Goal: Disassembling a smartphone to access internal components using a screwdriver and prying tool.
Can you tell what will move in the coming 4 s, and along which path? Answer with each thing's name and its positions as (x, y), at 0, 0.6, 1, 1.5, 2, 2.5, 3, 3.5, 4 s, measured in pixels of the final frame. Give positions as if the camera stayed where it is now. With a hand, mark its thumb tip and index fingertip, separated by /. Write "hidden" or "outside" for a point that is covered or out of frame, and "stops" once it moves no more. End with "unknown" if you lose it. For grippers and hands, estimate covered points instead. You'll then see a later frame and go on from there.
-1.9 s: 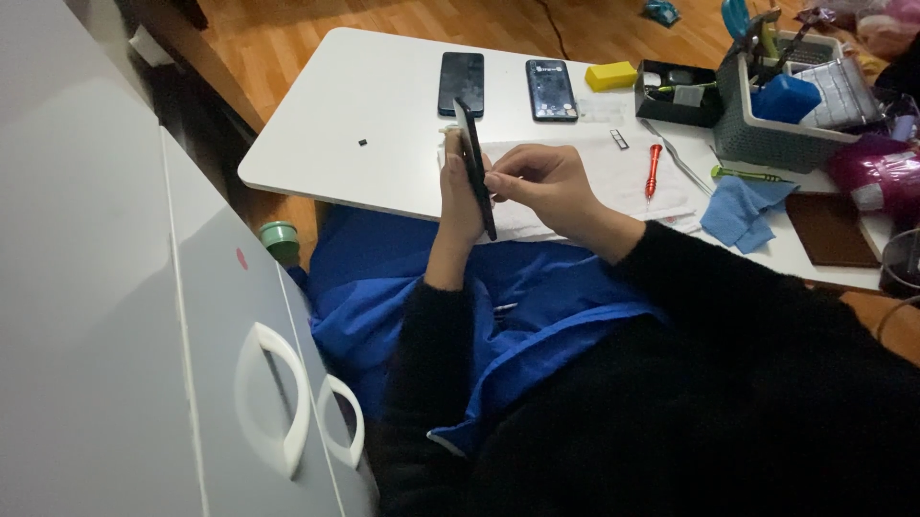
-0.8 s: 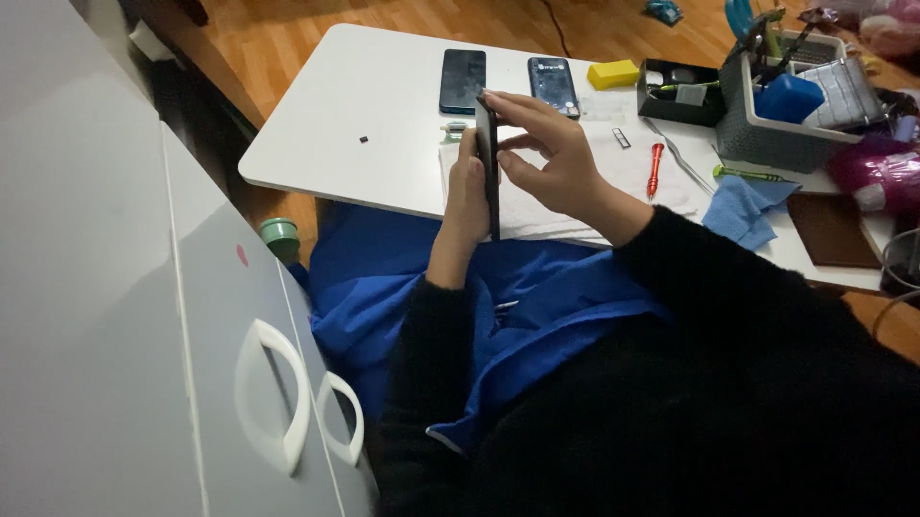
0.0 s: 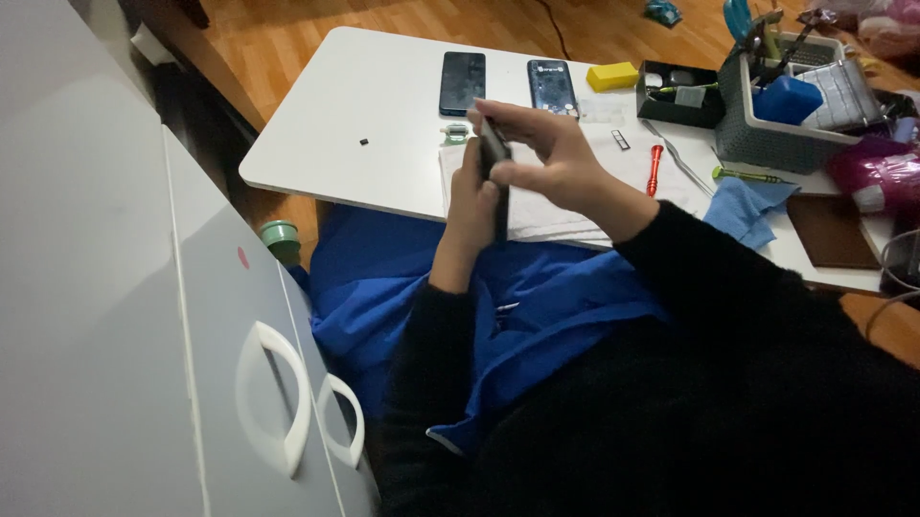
black smartphone: (496, 172) (477, 155) (471, 175) (481, 183) stops
left hand: (490, 179)/(481, 118) (450, 131)/(487, 119) (451, 133)/(461, 110) (466, 145)/(475, 111) (462, 147)/(474, 111) (471, 147)/(477, 111) (463, 147)/(468, 112) stops
right hand: (495, 173)/(480, 104) (464, 248)/(446, 202) (487, 176)/(487, 123) (485, 166)/(484, 112) (486, 170)/(482, 114) (483, 193)/(480, 118) stops

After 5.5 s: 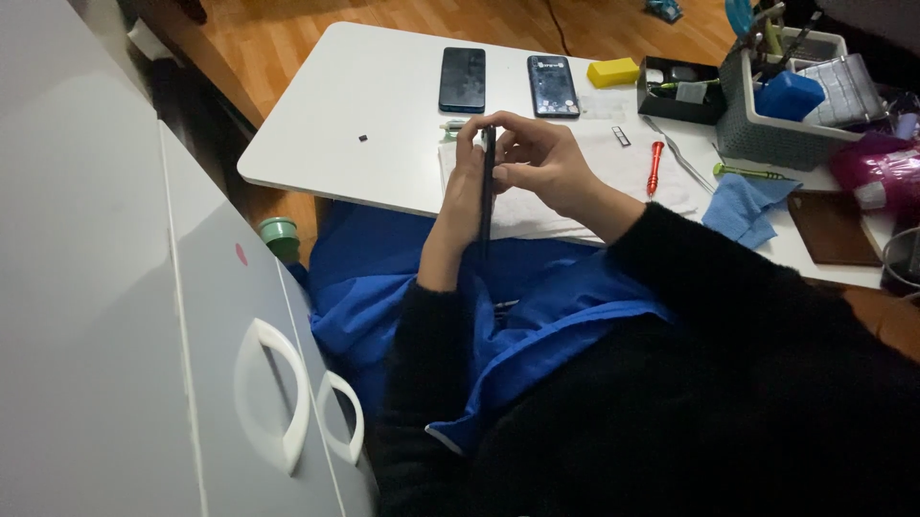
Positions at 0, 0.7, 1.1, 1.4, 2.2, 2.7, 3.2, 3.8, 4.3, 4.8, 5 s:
black smartphone: (487, 190) (487, 190) (489, 191) (491, 192) (489, 189) (490, 191) (496, 187) (533, 148) (533, 156) (538, 171) (537, 174)
left hand: (478, 147)/(491, 108) (482, 149)/(496, 111) (482, 146)/(499, 108) (483, 147)/(499, 112) (468, 149)/(490, 109) (478, 151)/(495, 114) (498, 165)/(499, 106) (544, 178)/(515, 66) (548, 188)/(528, 88) (554, 205)/(544, 105) (554, 208)/(539, 105)
right hand: (490, 175)/(481, 117) (491, 164)/(485, 122) (497, 152)/(489, 122) (499, 148)/(490, 122) (495, 149)/(488, 118) (499, 151)/(487, 122) (508, 148)/(494, 135) (543, 133)/(525, 74) (536, 136)/(511, 92) (539, 143)/(511, 128) (540, 149)/(515, 135)

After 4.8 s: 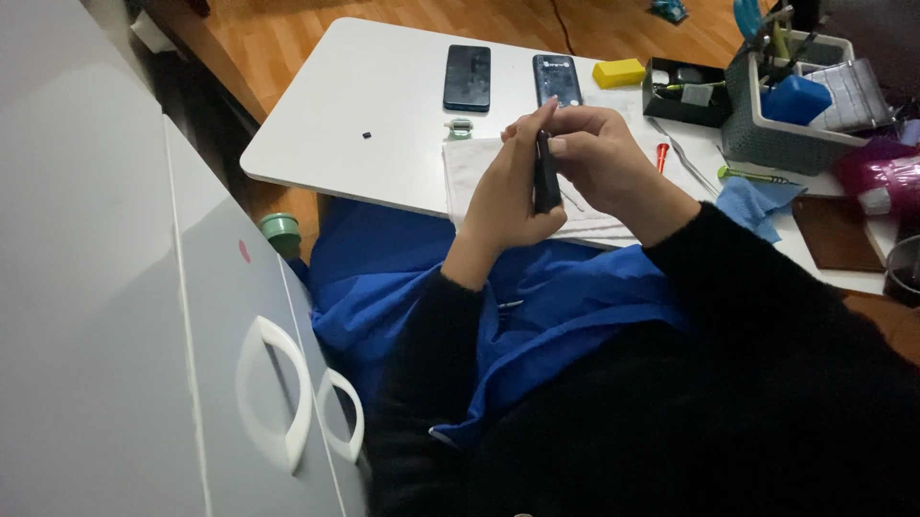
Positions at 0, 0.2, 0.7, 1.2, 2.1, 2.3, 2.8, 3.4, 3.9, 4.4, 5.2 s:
black smartphone: (545, 172) (544, 175) (549, 187) (557, 197) (556, 231) (557, 239) (561, 253) (559, 259) (554, 254) (549, 243) (554, 235)
left hand: (561, 206)/(552, 105) (560, 209)/(548, 105) (592, 212)/(544, 115) (595, 210)/(530, 128) (589, 218)/(543, 145) (587, 221)/(548, 150) (589, 221)/(559, 158) (588, 223)/(561, 163) (589, 231)/(554, 161) (591, 231)/(545, 155) (593, 227)/(548, 151)
right hand: (547, 144)/(519, 128) (548, 150)/(522, 136) (550, 151)/(528, 145) (578, 165)/(555, 154) (568, 210)/(555, 189) (573, 222)/(560, 199) (579, 238)/(571, 218) (579, 253)/(570, 232) (569, 251)/(555, 225) (565, 263)/(546, 210) (565, 261)/(545, 192)

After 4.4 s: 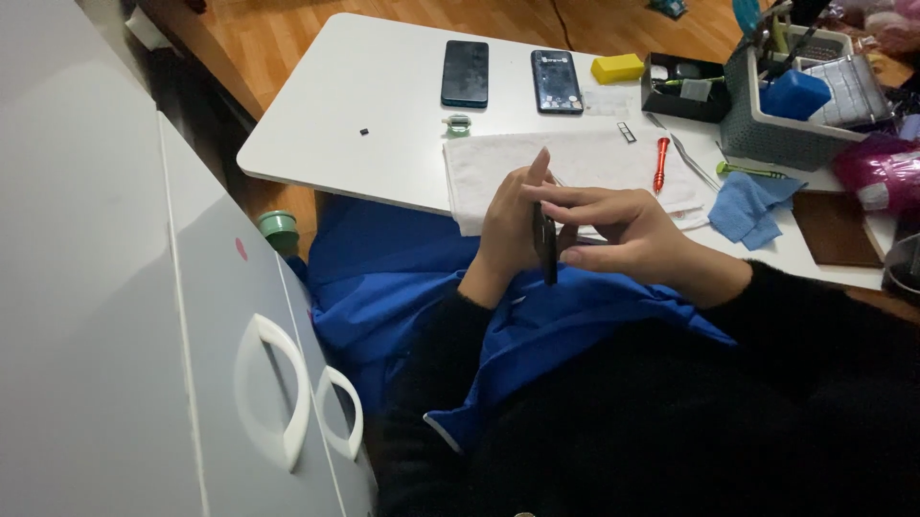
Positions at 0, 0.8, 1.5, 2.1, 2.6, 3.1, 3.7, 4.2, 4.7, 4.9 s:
black smartphone: (546, 241) (551, 233) (567, 214) (568, 197) (571, 179) (557, 194) (558, 199) stops
left hand: (589, 229)/(543, 153) (591, 225)/(545, 148) (604, 214)/(561, 132) (567, 244)/(558, 135) (562, 214)/(569, 140) (544, 241)/(561, 152) (550, 250)/(559, 158) (547, 262)/(561, 165) (552, 263)/(565, 160) (552, 266)/(561, 156)
right hand: (563, 261)/(543, 208) (562, 259)/(543, 190) (570, 234)/(562, 170) (569, 213)/(576, 160) (569, 189)/(580, 142) (565, 185)/(566, 156) (576, 183)/(572, 164) (579, 187)/(574, 174) (585, 183)/(578, 173) (579, 184)/(564, 165)

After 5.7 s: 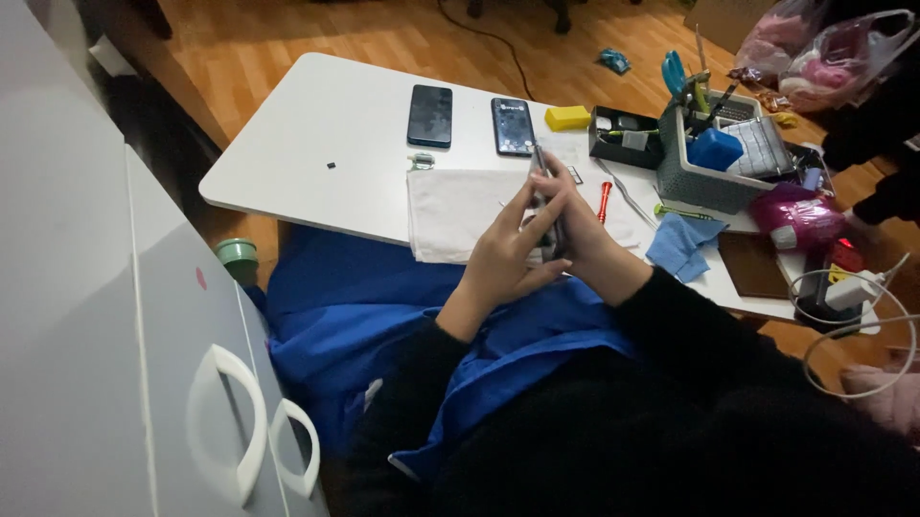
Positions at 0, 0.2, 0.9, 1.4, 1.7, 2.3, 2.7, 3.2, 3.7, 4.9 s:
black smartphone: (552, 208) (543, 204) (536, 217) (516, 201) (496, 194) (459, 189) (455, 179) (462, 187) (454, 188) (446, 192)
thin pick tool: hidden (509, 215) (509, 215) (509, 215) (509, 215) (509, 215) (518, 199) (524, 198) (497, 216) (474, 249)
left hand: (577, 262)/(566, 195) (555, 263)/(551, 208) (538, 278)/(537, 222) (489, 254)/(504, 204) (463, 237)/(472, 192) (427, 183)/(429, 157) (427, 175)/(442, 157) (455, 162)/(459, 161) (434, 163)/(450, 179) (417, 168)/(456, 181)
right hand: (534, 172)/(539, 154) (528, 185)/(530, 156) (521, 210)/(530, 165) (526, 183)/(533, 159) (527, 180)/(521, 149) (520, 222)/(520, 213) (531, 206)/(521, 182) (518, 192)/(513, 206) (496, 209)/(487, 211) (483, 240)/(497, 243)

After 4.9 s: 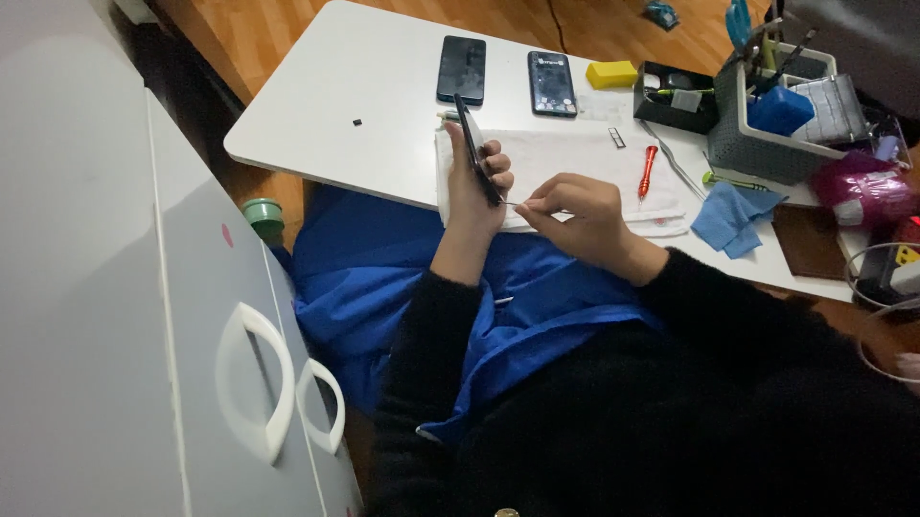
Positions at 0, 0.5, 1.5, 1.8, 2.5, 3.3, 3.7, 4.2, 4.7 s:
black smartphone: (477, 151) (476, 151) (500, 151) (507, 151) (521, 152) (508, 153) (503, 147) (504, 137) (503, 150)
thin pick tool: (519, 205) (511, 204) (516, 204) (517, 202) (524, 200) (513, 198) (519, 191) (535, 185) (546, 188)
left hand: (447, 124)/(488, 140) (445, 126)/(477, 141) (485, 125)/(480, 128) (492, 120)/(486, 127) (520, 118)/(498, 127) (492, 118)/(515, 149) (486, 121)/(485, 124) (493, 118)/(471, 117) (495, 116)/(485, 124)
right hand: (516, 203)/(531, 206) (519, 207)/(507, 207) (522, 195)/(516, 209) (526, 197)/(524, 208) (539, 190)/(531, 203) (526, 200)/(519, 202) (548, 195)/(547, 212) (554, 193)/(558, 212) (557, 188)/(566, 194)

